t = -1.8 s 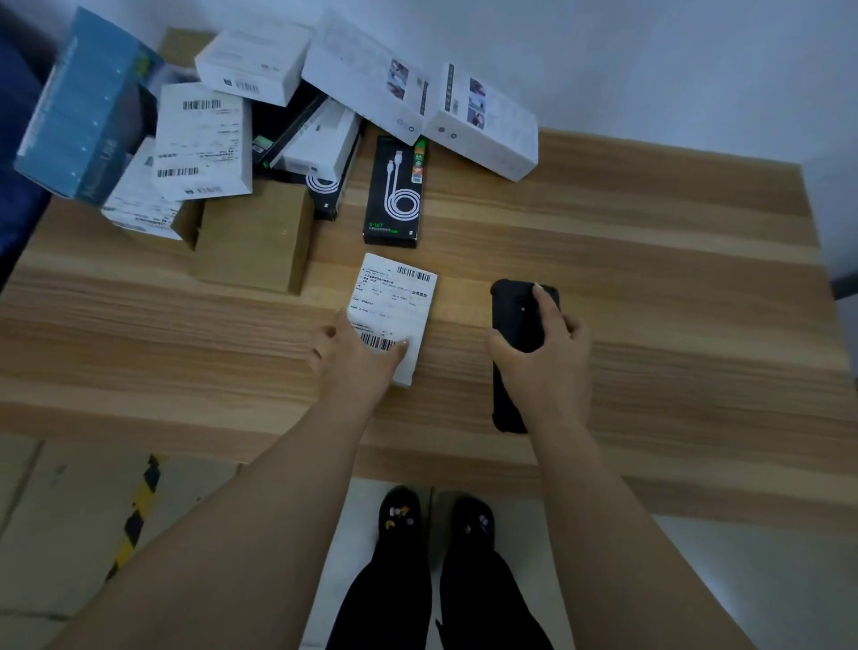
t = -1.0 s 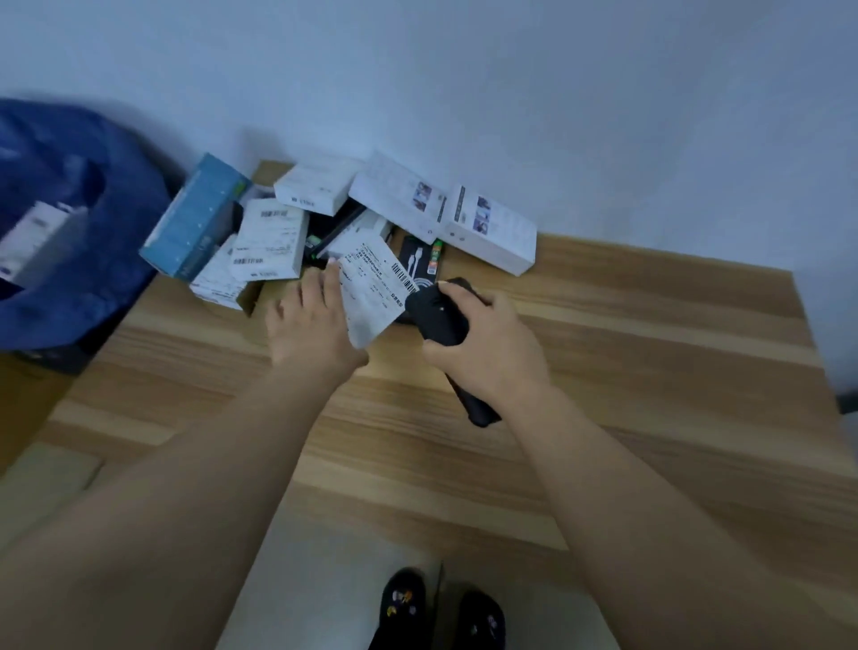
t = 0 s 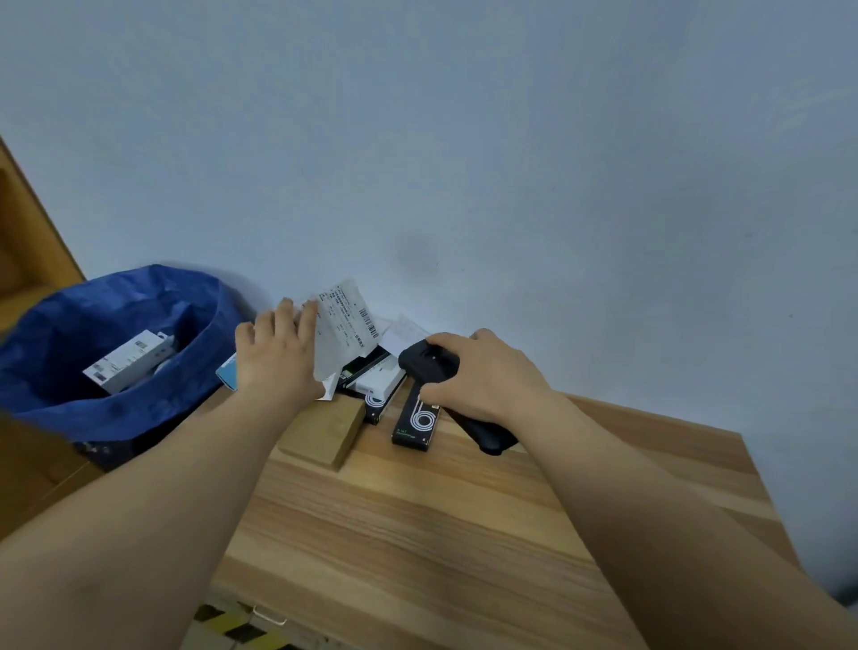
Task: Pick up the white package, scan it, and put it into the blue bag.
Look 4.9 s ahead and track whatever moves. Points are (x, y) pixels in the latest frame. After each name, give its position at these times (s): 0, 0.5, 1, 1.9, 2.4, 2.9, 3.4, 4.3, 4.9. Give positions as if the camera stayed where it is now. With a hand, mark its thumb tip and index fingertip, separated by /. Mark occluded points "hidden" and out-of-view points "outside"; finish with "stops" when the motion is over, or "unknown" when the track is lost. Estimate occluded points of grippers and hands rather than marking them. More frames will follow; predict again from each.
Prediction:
small white box with two-barcode label: (339, 328) (156, 373) outside outside outside (32, 268) (106, 300) (96, 295) (38, 290)
black handheld barcode scanner: (456, 394) (304, 384) outside outside outside (77, 301) (130, 322) (123, 328) (71, 351)
left hand: (325, 380)/(304, 294) (209, 393)/(116, 375) outside outside outside (59, 295)/(48, 276) (119, 324)/(118, 308) (129, 315)/(146, 299) (97, 330)/(133, 310)
right hand: (424, 385)/(423, 334) (264, 369)/(284, 310) outside outside outside (71, 286)/(111, 274) (127, 309)/(162, 303) (127, 317)/(158, 314) (82, 330)/(112, 326)

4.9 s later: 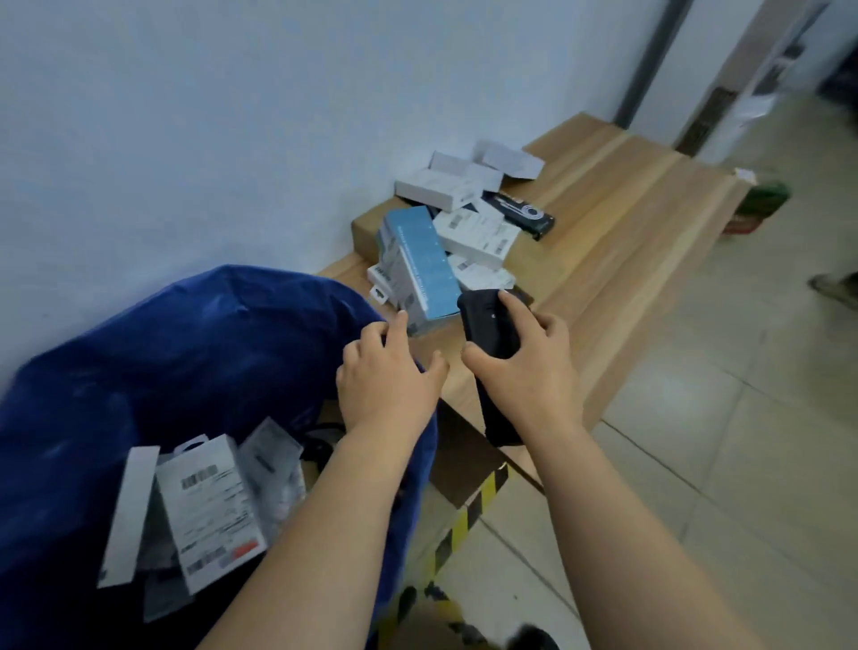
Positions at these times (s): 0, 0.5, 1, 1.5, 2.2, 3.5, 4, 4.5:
white box with photos and red-striped label: (509, 161) (509, 161) (509, 161) (509, 161) (509, 161) (513, 160) (505, 169) (543, 167)
black handheld barcode scanner: (493, 365) outside outside outside (736, 103) (571, 140) (556, 147) (610, 135)
left hand: (438, 344)/(399, 302) (823, 339)/(770, 290) outside outside/(848, 131) (695, 93)/(668, 87) (536, 161)/(513, 139) (518, 171)/(503, 145) (571, 173)/(555, 157)
right hand: (468, 338)/(505, 284) outside outside outside (729, 87)/(726, 65) (560, 133)/(548, 122) (546, 141)/(533, 130) (598, 129)/(585, 117)

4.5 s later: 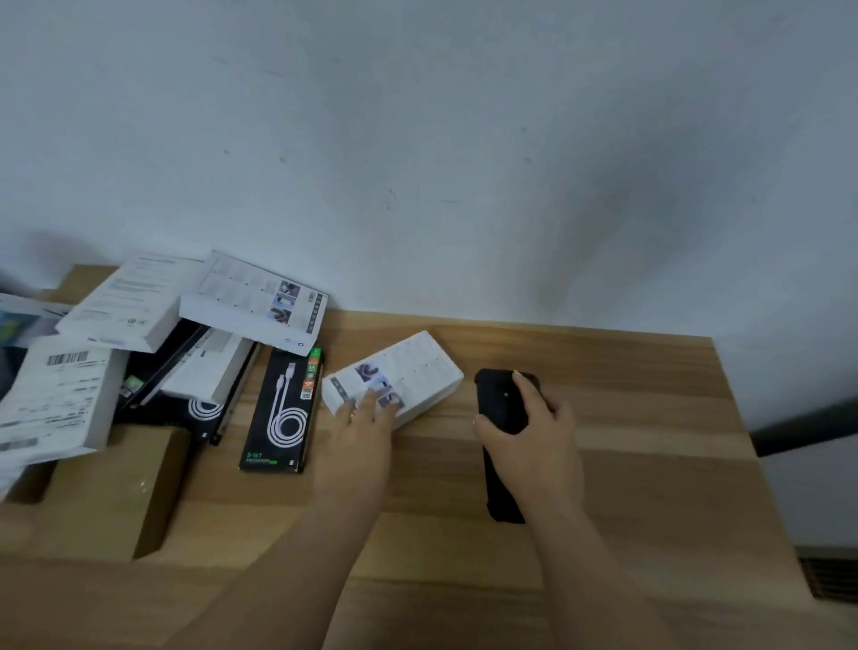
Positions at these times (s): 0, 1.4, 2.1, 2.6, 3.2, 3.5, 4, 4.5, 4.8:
white box with photos and red-striped label: (394, 381) (433, 463) (373, 450) (375, 428) (352, 397) (303, 390) (229, 433) outside hidden
black handheld barcode scanner: (508, 442) (542, 481) (468, 491) (462, 491) (436, 479) (443, 534) (480, 629) outside hidden
left hand: (372, 435)/(392, 386) (458, 509)/(456, 455) (367, 498)/(338, 436) (396, 479)/(338, 420) (362, 478)/(301, 385) (305, 486)/(224, 377) (245, 575)/(57, 468) unknown
right hand: (480, 412)/(516, 367) (516, 447)/(555, 408) (440, 464)/(477, 411) (439, 464)/(480, 416) (404, 468)/(430, 389) (392, 543)/(391, 420) outside/(354, 521) unknown

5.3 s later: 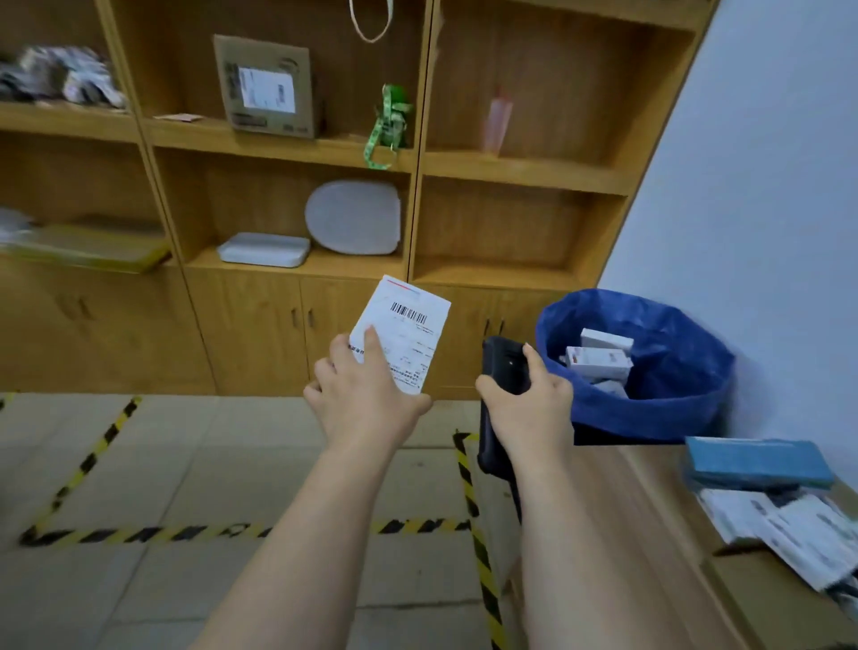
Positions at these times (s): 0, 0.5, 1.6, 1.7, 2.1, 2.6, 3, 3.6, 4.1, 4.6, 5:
white box with photos and red-striped label: (399, 334) (406, 273) (577, 250) (597, 259) (646, 292) (630, 340) (622, 368) (614, 367) (614, 367) (614, 367) hidden
black handheld barcode scanner: (504, 405) (464, 315) (582, 281) (600, 290) (637, 323) (617, 356) (607, 390) (603, 393) (613, 352) (632, 351) (624, 422)
left hand: (429, 390)/(364, 320) (422, 306)/(384, 260) (569, 265)/(568, 237) (587, 274)/(589, 247) (629, 304)/(639, 281) (610, 346)/(629, 332) (603, 375)/(623, 357) (602, 376)/(621, 371) (624, 338)/(648, 334) (648, 347)/(682, 343) (666, 418)/(722, 416)
right hand: (485, 372)/(531, 338) (452, 295)/(483, 276) (584, 266)/(617, 268) (603, 274)/(639, 278) (643, 310)/(680, 320) (624, 347)/(649, 366) (615, 382)/(636, 404) (607, 384)/(628, 408) (619, 343)/(645, 361) (643, 335)/(684, 354) (646, 402)/(704, 436)

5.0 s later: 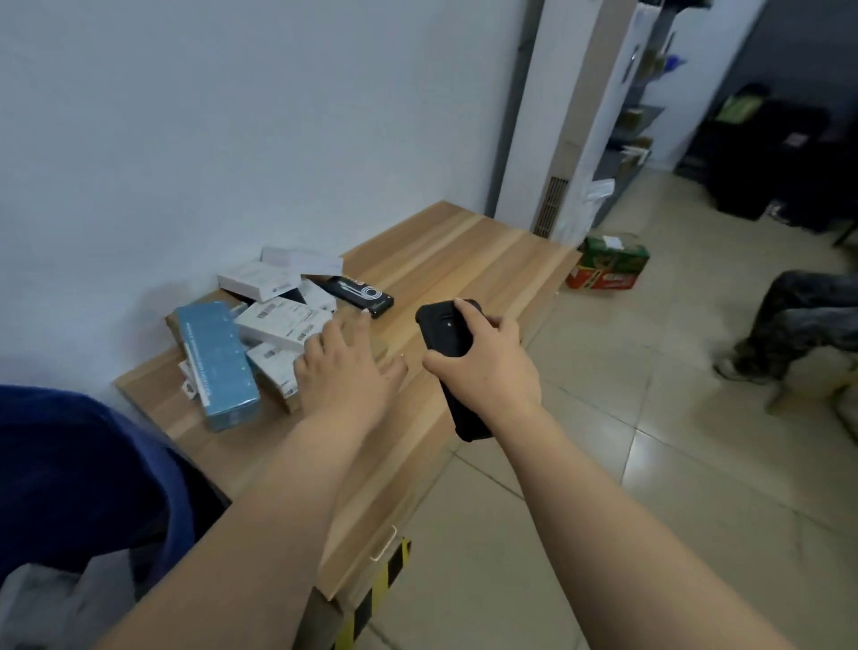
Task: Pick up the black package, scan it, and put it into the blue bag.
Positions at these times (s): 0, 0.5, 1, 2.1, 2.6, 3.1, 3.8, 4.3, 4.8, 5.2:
black cable package with white label: (354, 292) (354, 292) (354, 292) (354, 292) (354, 292) (356, 286) (430, 291) (422, 284) (406, 310) (397, 302)
black handheld barcode scanner: (459, 369) (569, 272) (561, 213) (436, 203) (413, 243) (412, 263) (460, 261) (459, 264) (445, 272) (442, 270)
left hand: (399, 346)/(359, 305) (512, 253)/(484, 219) (519, 202)/(495, 179) (405, 208)/(374, 199) (387, 263)/(358, 263) (379, 289)/(352, 285) (451, 296)/(423, 292) (440, 297)/(426, 284) (433, 311)/(393, 320) (424, 314)/(382, 307)
right hand: (428, 349)/(459, 292) (552, 254)/(576, 221) (551, 200)/(564, 176) (423, 194)/(416, 177) (400, 239)/(392, 224) (400, 260)/(393, 247) (448, 259)/(440, 246) (447, 260)/(438, 247) (432, 270)/(423, 255) (430, 267)/(417, 254)

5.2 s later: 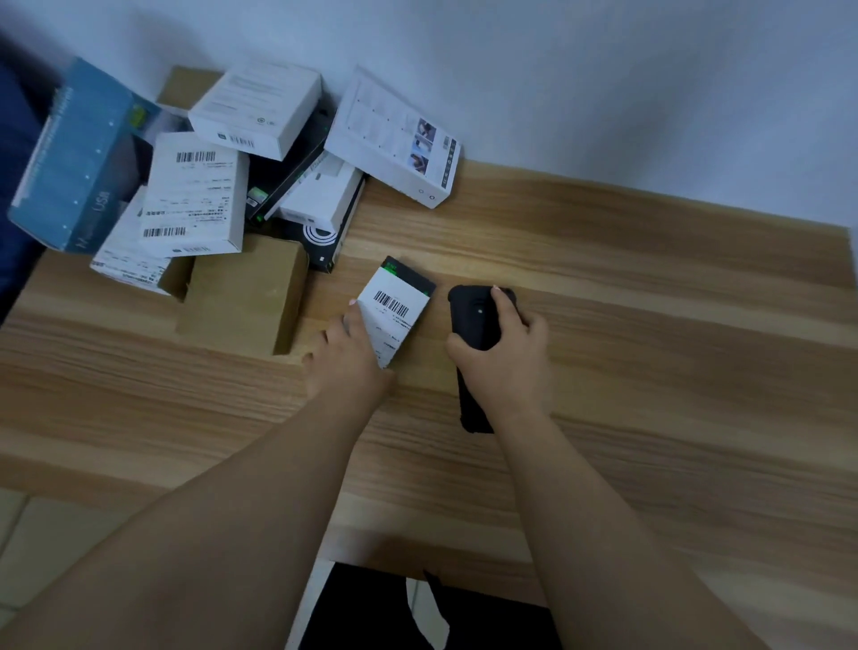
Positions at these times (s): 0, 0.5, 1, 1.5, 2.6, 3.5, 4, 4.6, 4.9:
black cable package with white label: (389, 311) (391, 220) (399, 213) (230, 227) hidden outside outside outside outside
black handheld barcode scanner: (481, 357) (504, 335) (613, 387) (507, 363) outside outside outside outside outside
left hand: (392, 369)/(346, 296) (336, 278)/(343, 162) (340, 281)/(347, 141) (296, 322)/(181, 226) unknown
right hand: (457, 333)/(496, 284) (465, 324)/(480, 224) (562, 383)/(552, 253) (433, 363)/(439, 184) unknown

